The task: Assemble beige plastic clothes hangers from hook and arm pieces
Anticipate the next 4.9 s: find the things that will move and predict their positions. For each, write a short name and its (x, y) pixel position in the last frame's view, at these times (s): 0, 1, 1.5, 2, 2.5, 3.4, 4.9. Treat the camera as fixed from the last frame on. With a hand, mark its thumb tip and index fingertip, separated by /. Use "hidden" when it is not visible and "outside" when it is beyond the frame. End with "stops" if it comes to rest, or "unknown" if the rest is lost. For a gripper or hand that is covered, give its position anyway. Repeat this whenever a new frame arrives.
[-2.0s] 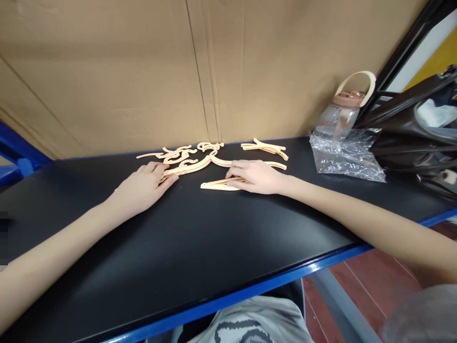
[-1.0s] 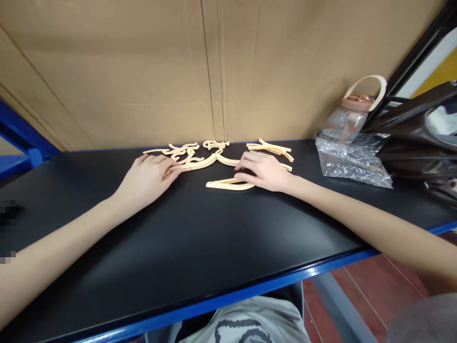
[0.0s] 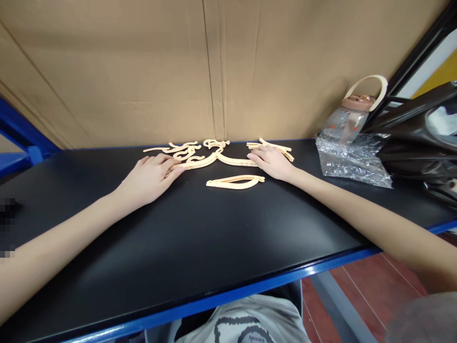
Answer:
left hand: (182, 168)/(182, 166) (184, 171)/(183, 169) (180, 166)/(176, 158) (180, 165)/(181, 163) (180, 166)/(180, 164) (183, 168)/(180, 161) (184, 170)/(178, 160)

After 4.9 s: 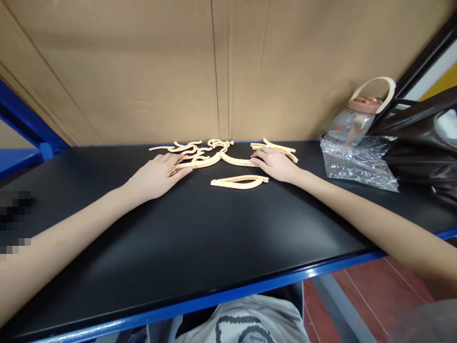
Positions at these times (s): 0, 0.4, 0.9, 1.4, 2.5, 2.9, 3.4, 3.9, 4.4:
left hand: (190, 169)/(183, 158) (191, 169)/(184, 160) (190, 170)/(183, 161) (190, 170)/(186, 162) (190, 170)/(186, 164) (190, 170)/(188, 165) (189, 169)/(189, 167) (189, 170)/(187, 165) (187, 164)/(189, 157)

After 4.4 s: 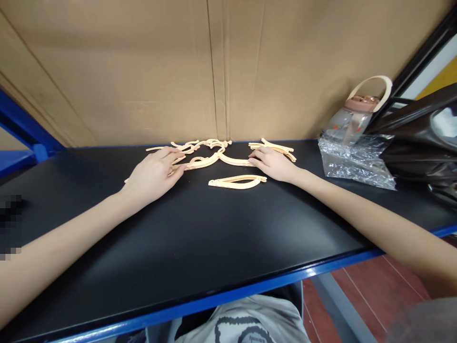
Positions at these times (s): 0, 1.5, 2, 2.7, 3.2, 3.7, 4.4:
beige notched hanger arm: (196, 147) (220, 188) (220, 189) (220, 187) (219, 188) (216, 192) (217, 193)
left hand: (185, 165)/(186, 157) (206, 190)/(207, 192) (205, 192)/(207, 189) (203, 190)/(208, 191) (208, 192)/(218, 185) (207, 192)/(216, 188) (191, 170)/(194, 163)

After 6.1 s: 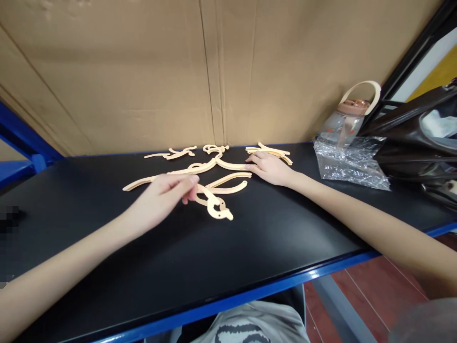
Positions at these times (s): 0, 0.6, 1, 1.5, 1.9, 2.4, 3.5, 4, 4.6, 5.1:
beige notched hanger arm: (211, 198) (224, 200) (221, 199) (224, 200) (224, 202) (225, 201) (221, 202) (220, 202) (221, 204) (193, 179)
beige hanger hook: hidden (216, 148) (216, 149) (229, 141) (232, 152) (236, 155) (231, 158) (229, 173) (215, 172) (214, 180)
beige hanger hook: hidden hidden (213, 148) (224, 151) (244, 178) (246, 176) (219, 151) stops
left hand: (197, 178)/(191, 201) (211, 201)/(196, 208) (210, 202)/(209, 201) (211, 202)/(209, 202) (213, 202)/(221, 198) (214, 205)/(221, 199) (212, 205)/(219, 199) (212, 202)/(218, 196) (213, 201)/(213, 197) (195, 182)/(195, 187)
right hand: (246, 166)/(245, 164) (237, 158)/(236, 153) (225, 149)/(225, 150) (235, 140)/(235, 142) (246, 159)/(245, 159) (251, 164)/(250, 168) (237, 166)/(246, 170) (242, 186)/(249, 184) (224, 193)/(240, 192) (227, 195)/(235, 195)

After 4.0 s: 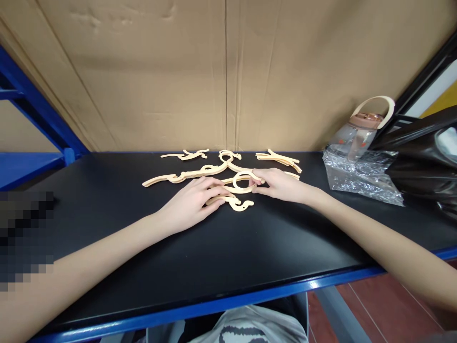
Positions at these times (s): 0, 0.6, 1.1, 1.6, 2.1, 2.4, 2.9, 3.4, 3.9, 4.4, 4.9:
beige notched hanger arm: (234, 202) (236, 204) (210, 180) (210, 189) (224, 199) (224, 200) (224, 201) (225, 204) stops
beige hanger hook: (243, 176) (235, 174) (230, 182) (250, 157) (238, 171) (236, 178) (236, 175) (240, 174) (242, 193) stops
left hand: (226, 202)/(231, 197) (227, 201)/(226, 197) (211, 182)/(210, 187) (220, 189)/(217, 193) (226, 205)/(229, 200) (226, 205)/(228, 202) (227, 206)/(226, 201) (228, 209)/(227, 209) stops
right hand: (253, 189)/(261, 188) (239, 194)/(254, 194) (240, 197)/(248, 197) (249, 171)/(253, 181) (240, 184)/(241, 197) (236, 190)/(239, 198) (237, 184)/(239, 195) (239, 187)/(236, 177) (236, 205)/(229, 199) (236, 215)/(232, 203) (237, 212)/(236, 201)

